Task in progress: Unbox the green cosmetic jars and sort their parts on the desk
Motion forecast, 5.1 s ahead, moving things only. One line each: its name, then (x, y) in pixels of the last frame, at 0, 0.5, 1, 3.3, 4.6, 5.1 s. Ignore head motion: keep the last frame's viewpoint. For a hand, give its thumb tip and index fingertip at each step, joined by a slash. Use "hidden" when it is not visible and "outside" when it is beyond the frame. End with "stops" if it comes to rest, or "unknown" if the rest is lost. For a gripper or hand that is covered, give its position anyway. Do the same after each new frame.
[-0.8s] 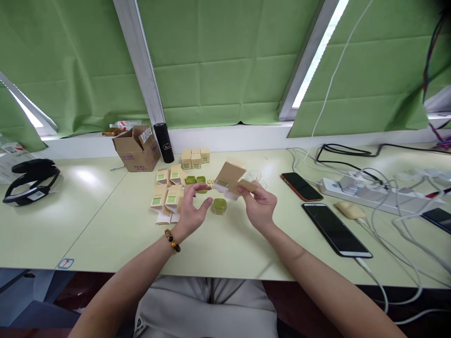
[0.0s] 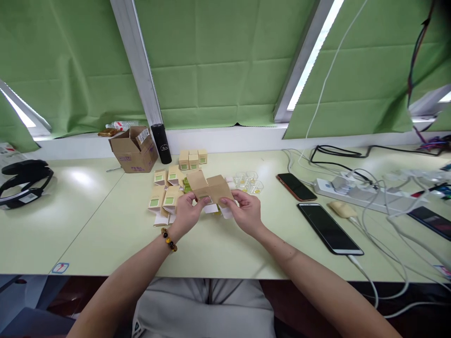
tan paper jar carton with green label: (209, 191) (215, 165) (239, 160) (244, 162) stops
green square jar lid: (218, 205) (218, 205) (218, 205) (217, 195) (211, 195) (212, 200)
clear plastic outer jar: (218, 211) (218, 211) (218, 211) (215, 196) (212, 200) (209, 203)
left hand: (209, 198)/(207, 200) (199, 187)/(200, 182) (203, 191)/(205, 190) unknown
right hand: (222, 197)/(221, 196) (228, 174)/(229, 174) (245, 161)/(249, 160) (211, 204)/(219, 187) (215, 207)/(214, 193) (218, 198)/(217, 198)

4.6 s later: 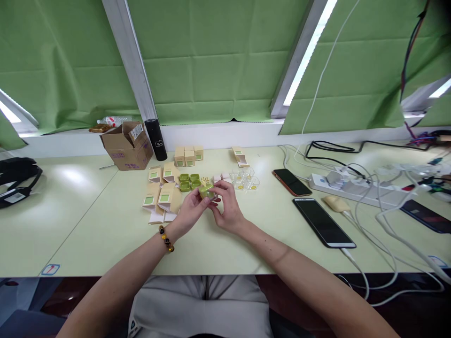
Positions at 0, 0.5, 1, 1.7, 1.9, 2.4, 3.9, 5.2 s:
green square jar lid: (206, 192) (208, 197) (219, 191) (215, 201) (213, 201) (212, 203) (213, 202) (216, 192)
clear plastic outer jar: (208, 196) (205, 200) (205, 198) (198, 191) (198, 188) (201, 191) (256, 194) (257, 192)
white inner cosmetic pot: hidden hidden (212, 192) (212, 207) (211, 206) (211, 207) (211, 207) (212, 196)
left hand: (210, 197)/(212, 189) (214, 206)/(207, 189) (211, 205)/(205, 191) (206, 197)/(197, 180) (203, 192)/(196, 177) (203, 191)/(201, 183) (210, 207)/(214, 195) (214, 200)/(218, 194)
right hand: (211, 204)/(210, 190) (214, 195)/(213, 195) (222, 184)/(224, 189) (217, 195)/(217, 199) (217, 195)/(215, 200) (222, 191)/(218, 181) (261, 194)/(256, 189) (212, 202)/(215, 187)

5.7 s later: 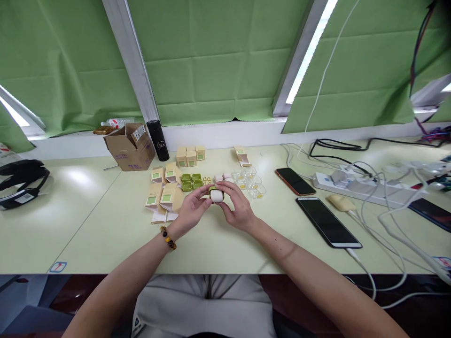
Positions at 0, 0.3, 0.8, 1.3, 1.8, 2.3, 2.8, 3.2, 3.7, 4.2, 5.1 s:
green square jar lid: (215, 191) (214, 193) (212, 196) (207, 195) (208, 194) (208, 195) (209, 193) (210, 193) (206, 190) stops
white inner cosmetic pot: (216, 196) (219, 198) (218, 200) (214, 197) (214, 197) (214, 197) (216, 195) (217, 194) (227, 184) (233, 179) (231, 184)
left hand: (213, 199)/(212, 186) (214, 203)/(212, 191) (213, 205)/(214, 191) (212, 198)/(211, 188) (211, 197)/(211, 189) (209, 198)/(212, 190) (211, 199)/(212, 187) (215, 200)/(211, 188) (209, 194)/(203, 184) (205, 191)/(201, 182) (204, 191)/(200, 181)
right hand: (219, 201)/(216, 187) (222, 200)/(219, 187) (222, 203)/(219, 192) (216, 203)/(210, 188) (216, 203)/(209, 189) (215, 201)/(209, 190) (217, 199)/(212, 188) (217, 196)/(214, 190) (228, 185)/(226, 179) (239, 176)/(233, 176) (235, 186)/(230, 180)

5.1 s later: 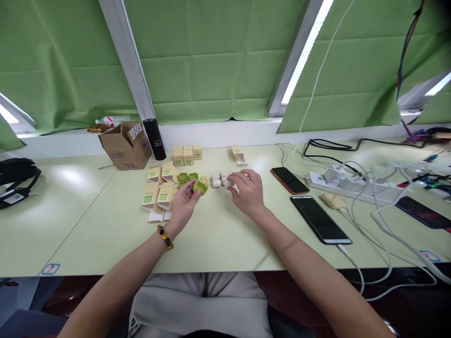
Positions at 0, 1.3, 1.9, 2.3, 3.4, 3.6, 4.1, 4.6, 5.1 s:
green square jar lid: (200, 188) (209, 195) (214, 191) (213, 193) (212, 194) (212, 193) (213, 195) (210, 194) (211, 199)
left hand: (201, 190)/(197, 180) (206, 197)/(203, 186) (207, 197)/(205, 188) (207, 196)/(207, 191) (207, 196)/(205, 194) (209, 197)/(207, 193) (209, 200)/(208, 183) (210, 201)/(208, 186) (201, 205)/(210, 203)
right hand: (231, 185)/(227, 179) (212, 209)/(209, 186) (216, 197)/(215, 182) (213, 203)/(213, 187) (212, 202)/(210, 187) (212, 201)/(209, 185) (214, 202)/(217, 182) (216, 200)/(217, 187) (219, 205)/(208, 204)

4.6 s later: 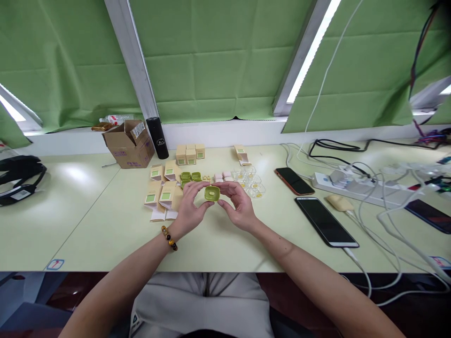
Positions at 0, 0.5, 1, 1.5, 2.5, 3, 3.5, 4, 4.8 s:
green square jar lid: (212, 193) (213, 199) (217, 203) (214, 200) (203, 188) (195, 179) (193, 179) (192, 177) (198, 193)
small gold lid ring: hidden hidden hidden hidden (218, 201) (213, 187) stops
left hand: (212, 200)/(210, 186) (203, 205)/(212, 203) (208, 209)/(215, 207) (209, 205)/(211, 195) (205, 195)/(198, 184) (199, 185)/(190, 174) (187, 177)/(195, 184) (188, 179)/(189, 184) (189, 199)/(194, 208)
right hand: (219, 200)/(220, 186) (222, 205)/(211, 203) (219, 208)/(213, 209) (217, 200)/(212, 204) (224, 200)/(219, 203) (218, 188)/(215, 191) (213, 195)/(212, 198) (207, 214)/(208, 217) (207, 215)/(207, 218)

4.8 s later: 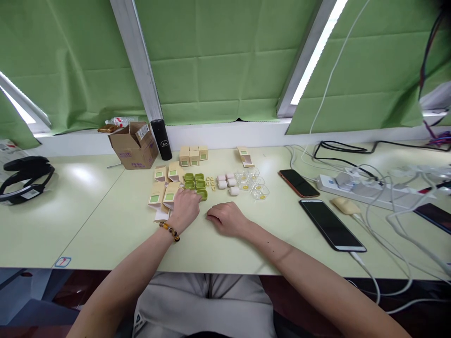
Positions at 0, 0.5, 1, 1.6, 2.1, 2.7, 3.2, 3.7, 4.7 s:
tan paper jar carton with green label: (203, 153) (203, 153) (203, 153) (203, 153) (203, 153) (203, 153) (207, 152) (212, 169) (214, 195)
left hand: (192, 200)/(197, 209) (195, 198)/(198, 203) (184, 171)/(188, 167) (193, 158)/(193, 148) (202, 160)/(201, 147) (204, 159)/(205, 151) (205, 158)/(208, 149) (208, 154)/(197, 154) (205, 191)/(206, 190)
right hand: (210, 216)/(210, 219) (210, 216)/(210, 219) (210, 216)/(211, 220) (208, 217)/(210, 220) (206, 217)/(210, 220) (204, 219)/(209, 220) (204, 219)/(210, 220) (215, 207)/(214, 207) (216, 210)/(221, 185)

